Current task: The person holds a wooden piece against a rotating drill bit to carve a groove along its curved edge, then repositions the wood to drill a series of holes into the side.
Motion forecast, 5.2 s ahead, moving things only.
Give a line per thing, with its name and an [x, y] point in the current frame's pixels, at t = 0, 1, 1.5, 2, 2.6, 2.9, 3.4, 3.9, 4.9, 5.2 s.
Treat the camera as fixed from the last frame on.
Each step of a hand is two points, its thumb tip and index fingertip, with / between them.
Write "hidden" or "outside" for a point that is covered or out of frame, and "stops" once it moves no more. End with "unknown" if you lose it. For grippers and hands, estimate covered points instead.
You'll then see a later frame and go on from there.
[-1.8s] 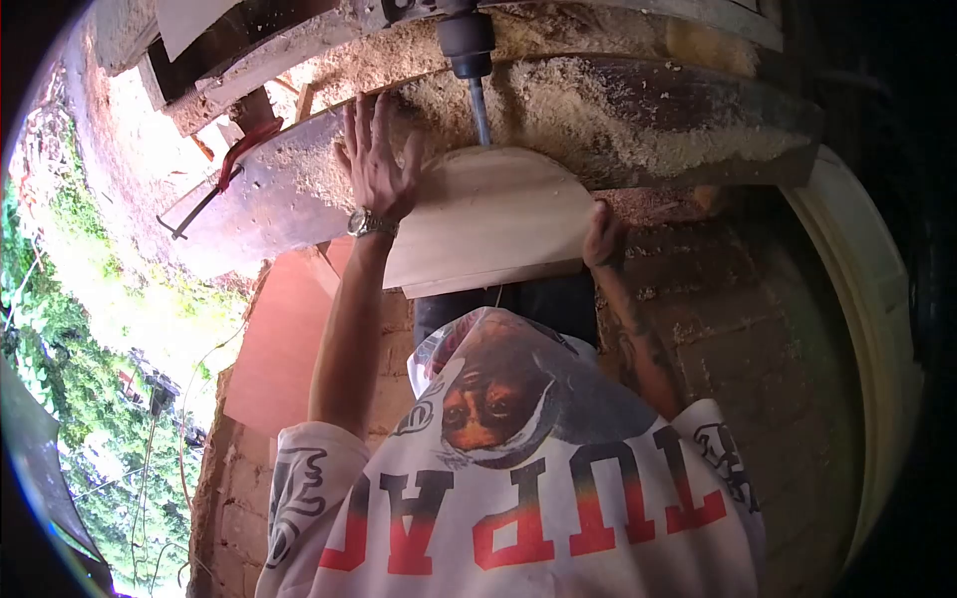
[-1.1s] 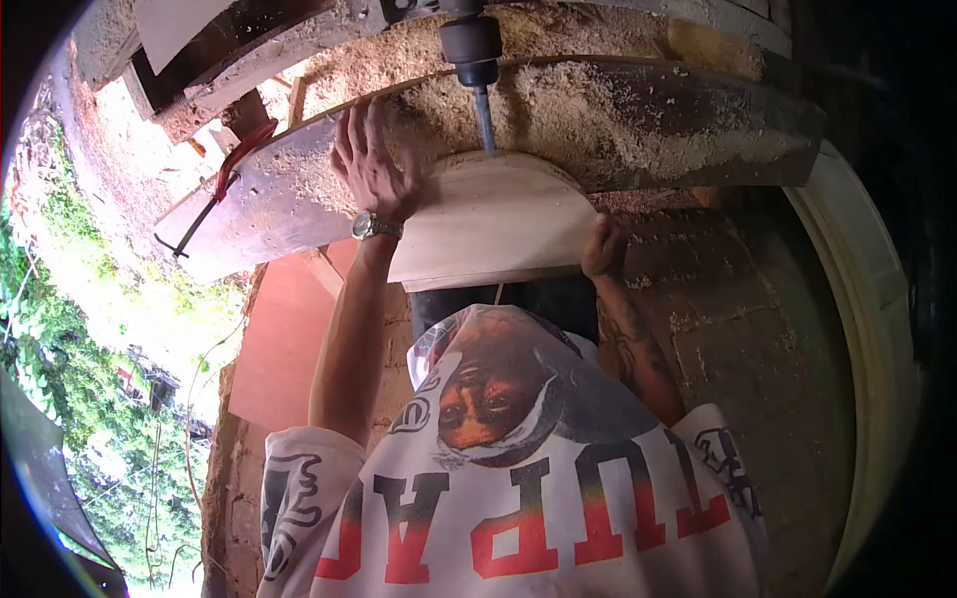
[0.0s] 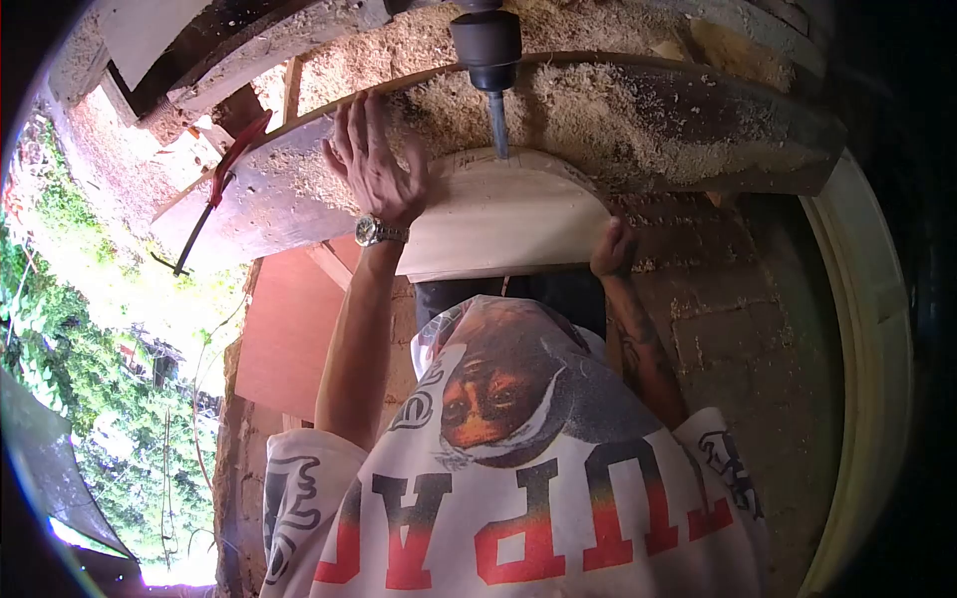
semicircular pale wooden board: [505, 218] [514, 208] [514, 204] [517, 203] [503, 215] [503, 226] [507, 210] [514, 197] [503, 217] [509, 206]
left hand: [415, 135]/[370, 92] [414, 128]/[375, 91] [405, 124]/[378, 92] [401, 126]/[381, 95] [421, 142]/[373, 92] [431, 152]/[373, 100] [403, 130]/[369, 96] [395, 114]/[383, 94] [412, 137]/[367, 95] [389, 122]/[371, 94]
right hand: [613, 214]/[599, 205] [619, 211]/[609, 205] [624, 211]/[620, 194] [627, 211]/[621, 194] [610, 207]/[602, 206] [614, 222]/[607, 212] [617, 202]/[611, 193] [626, 206]/[618, 190] [610, 207]/[607, 219] [622, 193]/[615, 206]

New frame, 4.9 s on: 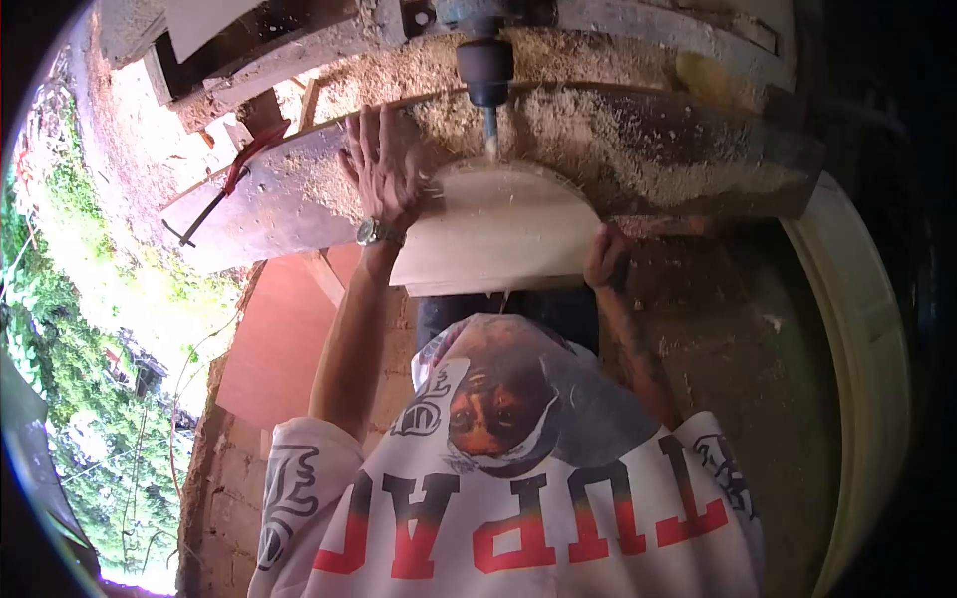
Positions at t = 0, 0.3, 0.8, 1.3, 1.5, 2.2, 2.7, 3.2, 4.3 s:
semicircular pale wooden board: [498, 229] [503, 216] [506, 205] [496, 223] [498, 217] [494, 204] [495, 242] [499, 236] [501, 227]
left hand: [420, 146]/[384, 106] [402, 128]/[388, 105] [399, 115]/[391, 114] [410, 137]/[389, 103] [401, 127]/[388, 104] [390, 108]/[386, 100] [418, 162]/[379, 125] [415, 150]/[377, 123] [424, 150]/[390, 107]
right hand: [599, 226]/[596, 241] [610, 211]/[604, 227] [614, 209]/[607, 207] [598, 222]/[592, 230] [601, 214]/[596, 224] [604, 202]/[596, 207] [595, 236]/[591, 241] [602, 230]/[593, 235] [606, 231]/[600, 225]

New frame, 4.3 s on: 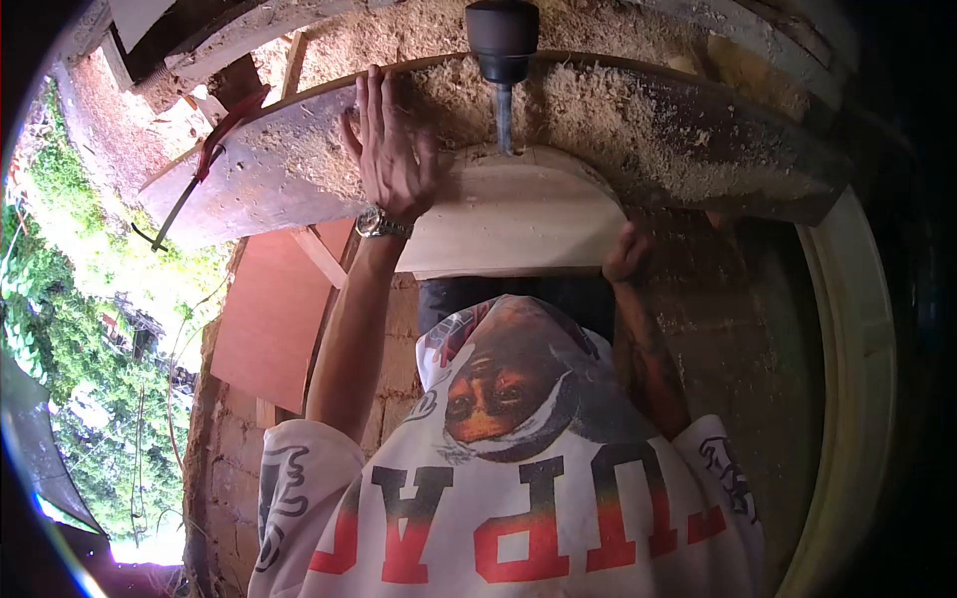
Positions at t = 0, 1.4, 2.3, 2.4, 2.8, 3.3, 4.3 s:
semicircular pale wooden board: [514, 215] [514, 206] [519, 196] [520, 195] [521, 196] [514, 207] [527, 193]
left hand: [428, 126]/[387, 74] [417, 117]/[388, 73] [411, 108]/[397, 70] [413, 107]/[399, 69] [411, 104]/[400, 71] [421, 111]/[393, 64] [409, 92]/[393, 73]
right hand: [626, 222]/[619, 211] [628, 217]/[618, 211] [632, 210]/[624, 203] [634, 209]/[625, 200] [635, 209]/[626, 208] [632, 212]/[621, 211] [645, 207]/[635, 212]

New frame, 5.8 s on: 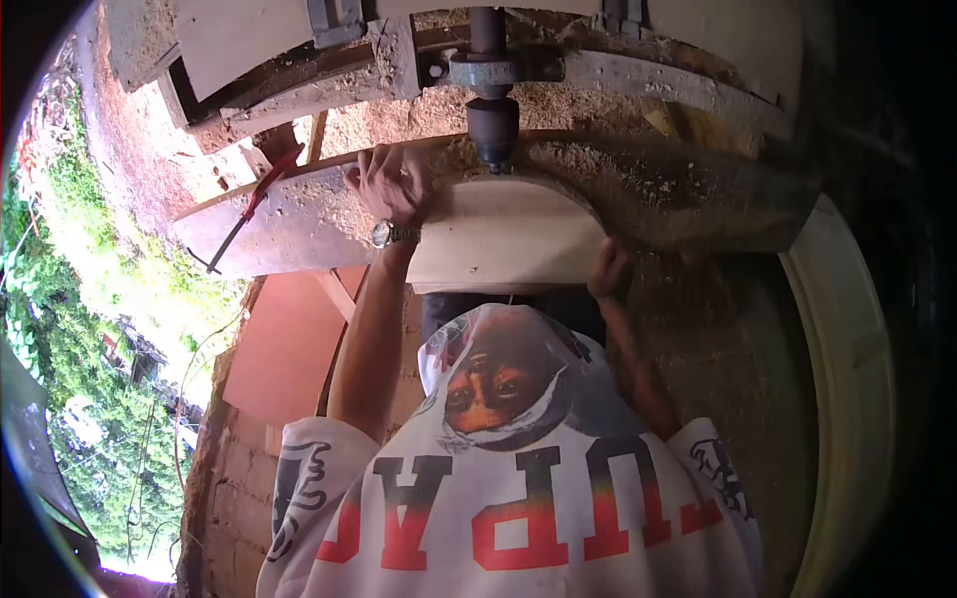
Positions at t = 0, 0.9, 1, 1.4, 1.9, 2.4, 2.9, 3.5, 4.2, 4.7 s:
semicircular pale wooden board: [505, 236] [496, 273] [500, 275] [503, 265] [501, 264] stops
left hand: [412, 153]/[409, 152] [438, 202]/[404, 163] [440, 206]/[407, 167] [425, 188]/[399, 160] [432, 186]/[406, 148] [429, 190]/[404, 148] [434, 197]/[406, 150] [432, 198]/[406, 148] [428, 195]/[406, 150] [430, 190]/[404, 150]
right hand: [605, 240]/[598, 239] [589, 275]/[583, 269] [591, 281]/[586, 272] [596, 261]/[589, 256] [594, 265]/[584, 257] [597, 266]/[590, 256] [593, 268]/[587, 263] [596, 262]/[592, 261] stops

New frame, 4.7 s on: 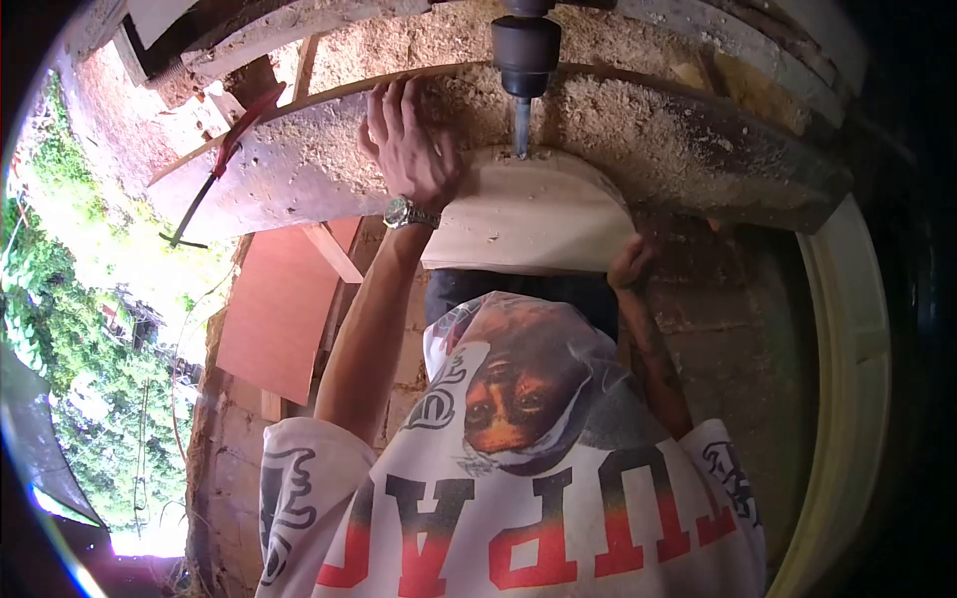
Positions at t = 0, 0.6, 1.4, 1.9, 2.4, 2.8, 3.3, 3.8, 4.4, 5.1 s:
semicircular pale wooden board: [532, 214] [534, 212] [536, 210] [546, 191] [548, 184] [542, 179] [530, 210] [538, 220] [547, 210] [547, 204]
left hand: [445, 128]/[410, 76] [445, 128]/[415, 75] [445, 113]/[424, 74] [445, 81]/[434, 80] [455, 74]/[439, 68] [455, 70]/[431, 55] [461, 112]/[423, 56] [476, 127]/[432, 64] [463, 122]/[431, 70] [458, 115]/[420, 76]
right hand: [638, 233]/[628, 215] [638, 234]/[628, 214] [638, 234]/[631, 223] [655, 209]/[644, 206] [668, 194]/[650, 200] [654, 163]/[648, 164] [630, 196]/[631, 187] [633, 214]/[631, 218] [647, 203]/[643, 195] [652, 193]/[648, 186]

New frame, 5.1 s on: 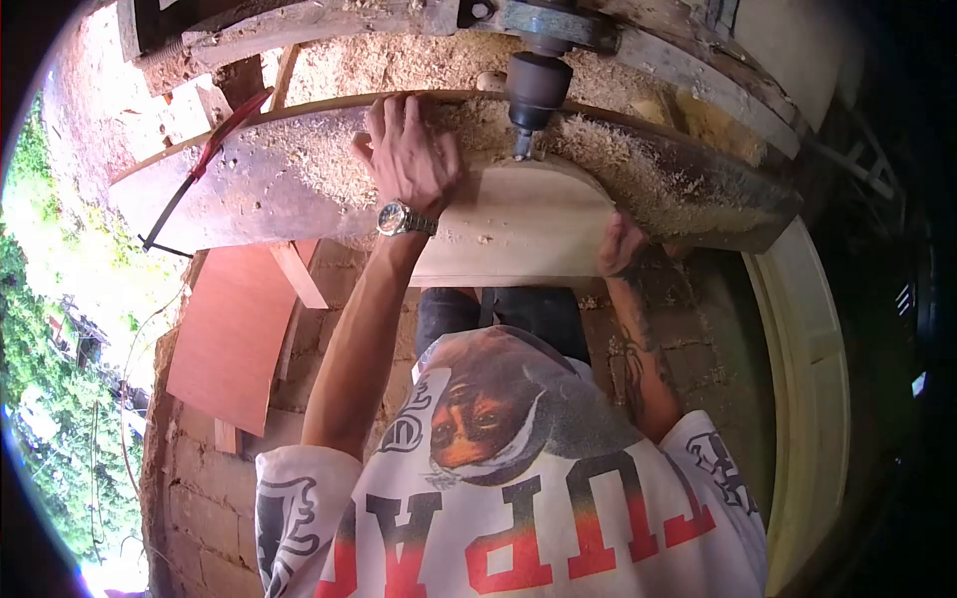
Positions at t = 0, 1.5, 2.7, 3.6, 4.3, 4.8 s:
semicircular pale wooden board: [517, 224] [515, 210] [513, 245] [507, 238] [514, 233] [514, 224]
left hand: [442, 136]/[410, 95] [432, 110]/[410, 92] [437, 153]/[414, 114] [422, 164]/[420, 131] [429, 162]/[415, 120] [429, 143]/[416, 96]
right hand: [612, 215]/[607, 209] [612, 201]/[605, 199] [600, 232]/[591, 233] [598, 218]/[596, 220] [608, 214]/[603, 212] [612, 211]/[605, 207]

